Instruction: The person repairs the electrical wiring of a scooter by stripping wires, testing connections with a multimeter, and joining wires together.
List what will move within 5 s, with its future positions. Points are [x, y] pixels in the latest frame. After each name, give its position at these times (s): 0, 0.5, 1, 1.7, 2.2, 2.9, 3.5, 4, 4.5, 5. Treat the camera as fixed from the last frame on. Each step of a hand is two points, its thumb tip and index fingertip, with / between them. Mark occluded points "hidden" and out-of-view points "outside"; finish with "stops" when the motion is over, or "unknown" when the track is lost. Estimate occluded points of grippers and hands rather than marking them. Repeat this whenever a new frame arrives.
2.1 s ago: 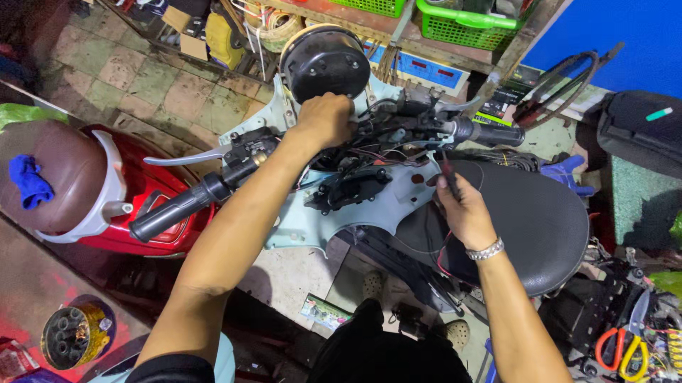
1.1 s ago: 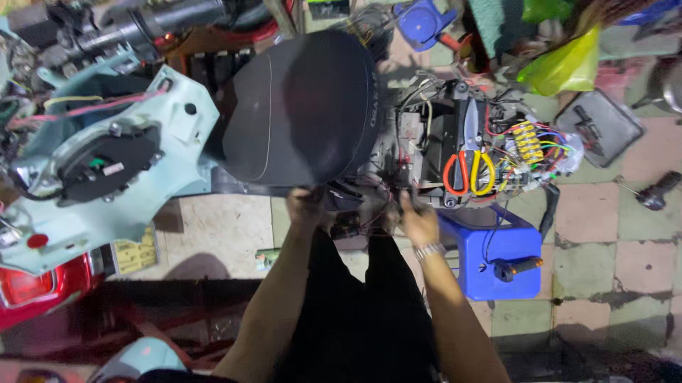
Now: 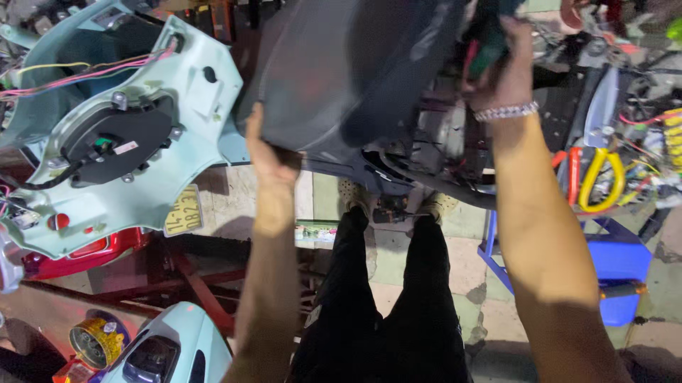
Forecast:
black scooter seat: [357, 64] [332, 131] [337, 134] [314, 134] [323, 141] stops
green digital multimeter: [488, 43] [427, 160] [429, 181] [361, 170] [331, 160] [343, 168] [308, 188] stops
red test probe with lead: hidden hidden hidden hidden hidden [629, 257] [627, 223] [600, 221] [570, 178] [575, 156]
black test probe with lead: hidden hidden hidden hidden hidden [643, 264] hidden hidden [528, 156] [514, 150]
left hand: [261, 111]/[277, 104] [268, 171]/[266, 153] [296, 159]/[267, 137] [288, 177]/[266, 162] [343, 164]/[314, 154] [384, 180]/[352, 148] [641, 177]/[674, 160] [615, 167]/[632, 152] [538, 160]/[538, 154] [533, 150]/[531, 149]
right hand: [510, 19]/[488, 30] [428, 168]/[418, 175] [414, 188]/[430, 178] [379, 162]/[372, 167] [367, 171]/[361, 176] [626, 253]/[608, 249] [625, 220]/[616, 216] [614, 210]/[613, 198] [576, 173]/[576, 155] [561, 156]/[561, 154]

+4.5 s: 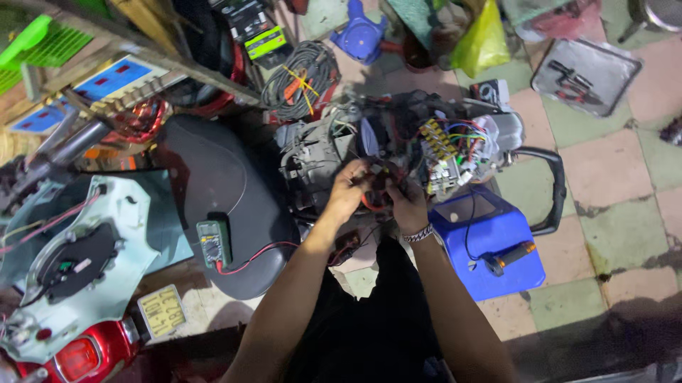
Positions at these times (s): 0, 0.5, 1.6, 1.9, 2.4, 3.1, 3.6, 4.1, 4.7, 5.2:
red test probe with lead: [390, 186] [388, 170] [368, 199] [363, 227] [355, 220] [349, 205] [394, 219] [400, 190] [412, 200] [365, 217]
black test probe with lead: [362, 179] [351, 178] [323, 201] [316, 200] [320, 202] [314, 201] [322, 205] [325, 210] [332, 210] [320, 218]
left hand: [372, 179]/[367, 175] [363, 174]/[361, 174] [333, 199]/[333, 191] [329, 199]/[329, 193] [334, 202]/[337, 195] [326, 199]/[328, 192] [334, 203]/[338, 196] [335, 206]/[338, 203] [344, 209]/[345, 205] [329, 219]/[332, 210]
right hand: [390, 182]/[389, 170] [376, 173]/[381, 172] [368, 214]/[372, 199] [357, 234]/[362, 234] [347, 221]/[351, 228] [342, 213]/[349, 224] [377, 211]/[380, 217] [401, 173]/[398, 179] [423, 190]/[412, 193] [364, 214]/[360, 206]

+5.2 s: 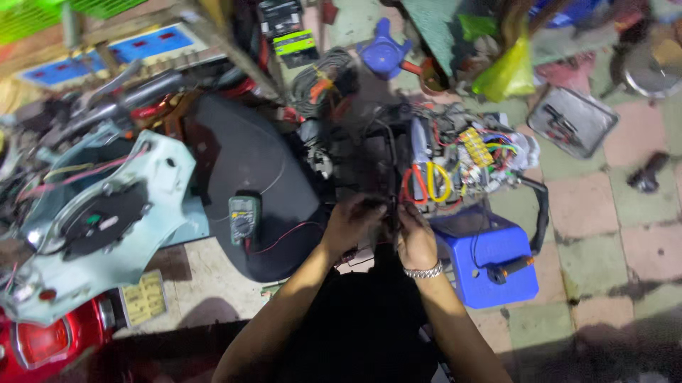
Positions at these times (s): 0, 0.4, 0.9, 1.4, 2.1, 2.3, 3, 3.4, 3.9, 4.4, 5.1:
red test probe with lead: [403, 215] [278, 196] [71, 160] [52, 150] [55, 152] [53, 152] [47, 158] [45, 156] [36, 157] [45, 158] [246, 124]
black test probe with lead: [368, 209] [216, 229] outside [6, 183] outside outside [21, 183] [19, 184] [20, 186] [25, 184] [7, 183]
white wire connector: hidden hidden hidden [23, 180] [22, 177] [25, 176] [45, 181] [41, 183] [41, 185] [45, 186] hidden
left hand: [378, 210]/[379, 202] [233, 221]/[233, 216] outside [25, 188]/[17, 175] [16, 177]/[21, 178] [21, 178]/[24, 177] [44, 191]/[38, 176] [41, 193]/[34, 177] [37, 195]/[35, 180] [42, 194]/[41, 180] [36, 177]/[22, 167]
right hand: [403, 211]/[398, 204] [267, 215]/[271, 211] [67, 181]/[73, 175] [44, 169]/[52, 158] [48, 169]/[55, 158] [45, 169]/[53, 158] [37, 174]/[53, 165] [38, 174]/[51, 164] [34, 173]/[46, 164] [45, 174]/[48, 164] [234, 131]/[244, 139]

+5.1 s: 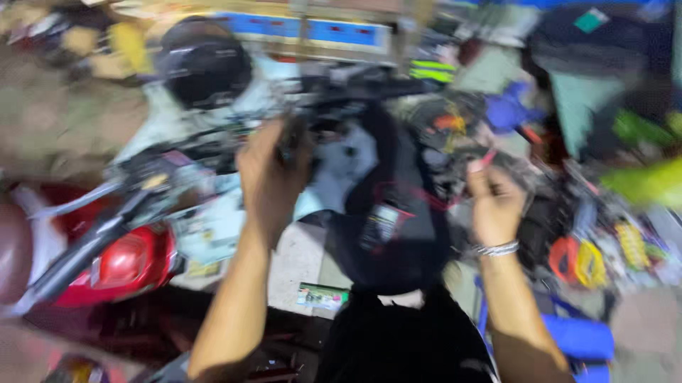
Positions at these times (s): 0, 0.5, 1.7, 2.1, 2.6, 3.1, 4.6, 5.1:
red test probe with lead: [485, 163] [534, 292] [539, 256] [532, 255] [529, 253] [532, 254] stops
black test probe with lead: [290, 144] [527, 267] [586, 258] [577, 255] [573, 254] [576, 254] [583, 255] [581, 256]
left hand: [314, 147]/[309, 134] [543, 276]/[534, 263] [556, 259]/[554, 247] [547, 261]/[542, 247] [546, 260]/[538, 249] [549, 260]/[543, 250] stops
right hand: [472, 165]/[467, 173] [537, 285]/[538, 284] [587, 251]/[579, 250] [579, 250]/[571, 248] [575, 249]/[567, 246] [579, 248]/[572, 245] [585, 248]/[578, 245] [585, 250]/[578, 247]

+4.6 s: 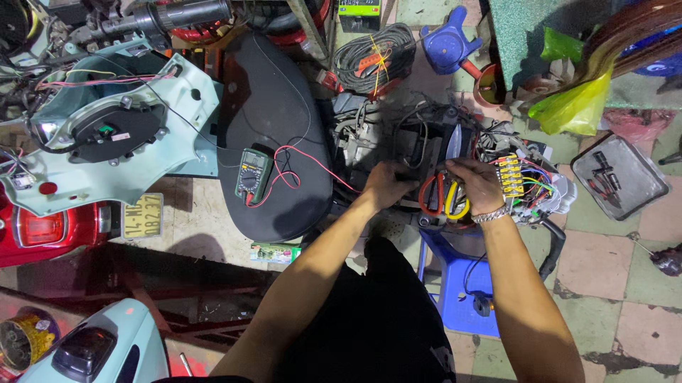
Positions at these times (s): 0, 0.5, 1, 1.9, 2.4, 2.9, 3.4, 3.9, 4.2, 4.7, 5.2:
red test probe with lead: [403, 178] [405, 179] [402, 178] [291, 177] [63, 89] [67, 77] [59, 72] [68, 67] [57, 65] [221, 167] [338, 192]
black test probe with lead: [451, 172] [451, 174] [450, 173] [257, 180] outside [29, 88] [35, 91] [31, 86] [32, 83] [282, 168] [475, 234]
left hand: [416, 185]/[414, 176] [416, 186]/[415, 177] [412, 186]/[410, 176] [269, 170]/[268, 164] outside [37, 100]/[30, 78] [45, 103]/[39, 82] [45, 100]/[38, 79] [45, 96]/[38, 76] [220, 164]/[221, 149] [352, 191]/[356, 184]
right hand: [451, 165]/[447, 163] [453, 167]/[449, 166] [452, 170]/[447, 168] [300, 189]/[297, 159] [56, 84]/[40, 65] [67, 81]/[66, 72] [56, 77]/[53, 67] [65, 74]/[63, 64] [55, 72]/[50, 58] [237, 172]/[238, 164] [483, 228]/[486, 223]

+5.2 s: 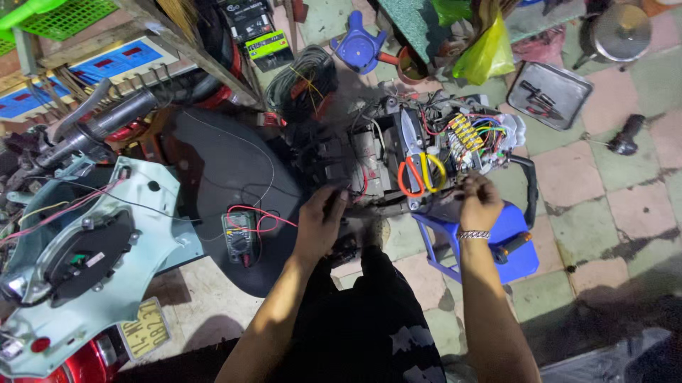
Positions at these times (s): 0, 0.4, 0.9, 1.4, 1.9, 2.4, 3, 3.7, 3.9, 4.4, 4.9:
red test probe with lead: [332, 202] [349, 200] [365, 184] [363, 181] [364, 178] [365, 177] [348, 185] outside [7, 223] outside outside
black test probe with lead: [465, 188] [478, 123] [404, 169] [400, 171] [399, 173] [399, 171] [405, 174] [12, 204] [34, 198] [19, 200] [20, 198]
left hand: [345, 195]/[345, 188] [363, 194]/[358, 186] [382, 182]/[377, 172] [380, 177]/[375, 164] [384, 176]/[382, 167] [385, 175]/[383, 166] [366, 176]/[362, 169] outside [25, 222]/[25, 219] [20, 222]/[25, 230] [18, 223]/[26, 227]
right hand: [469, 180]/[469, 175] [487, 116]/[482, 115] [404, 173]/[399, 163] [400, 174]/[394, 166] [399, 174]/[393, 165] [399, 174]/[394, 164] [394, 174]/[401, 156] [17, 210]/outside [45, 204]/[29, 194] [28, 202]/[15, 194] [32, 205]/[14, 196]

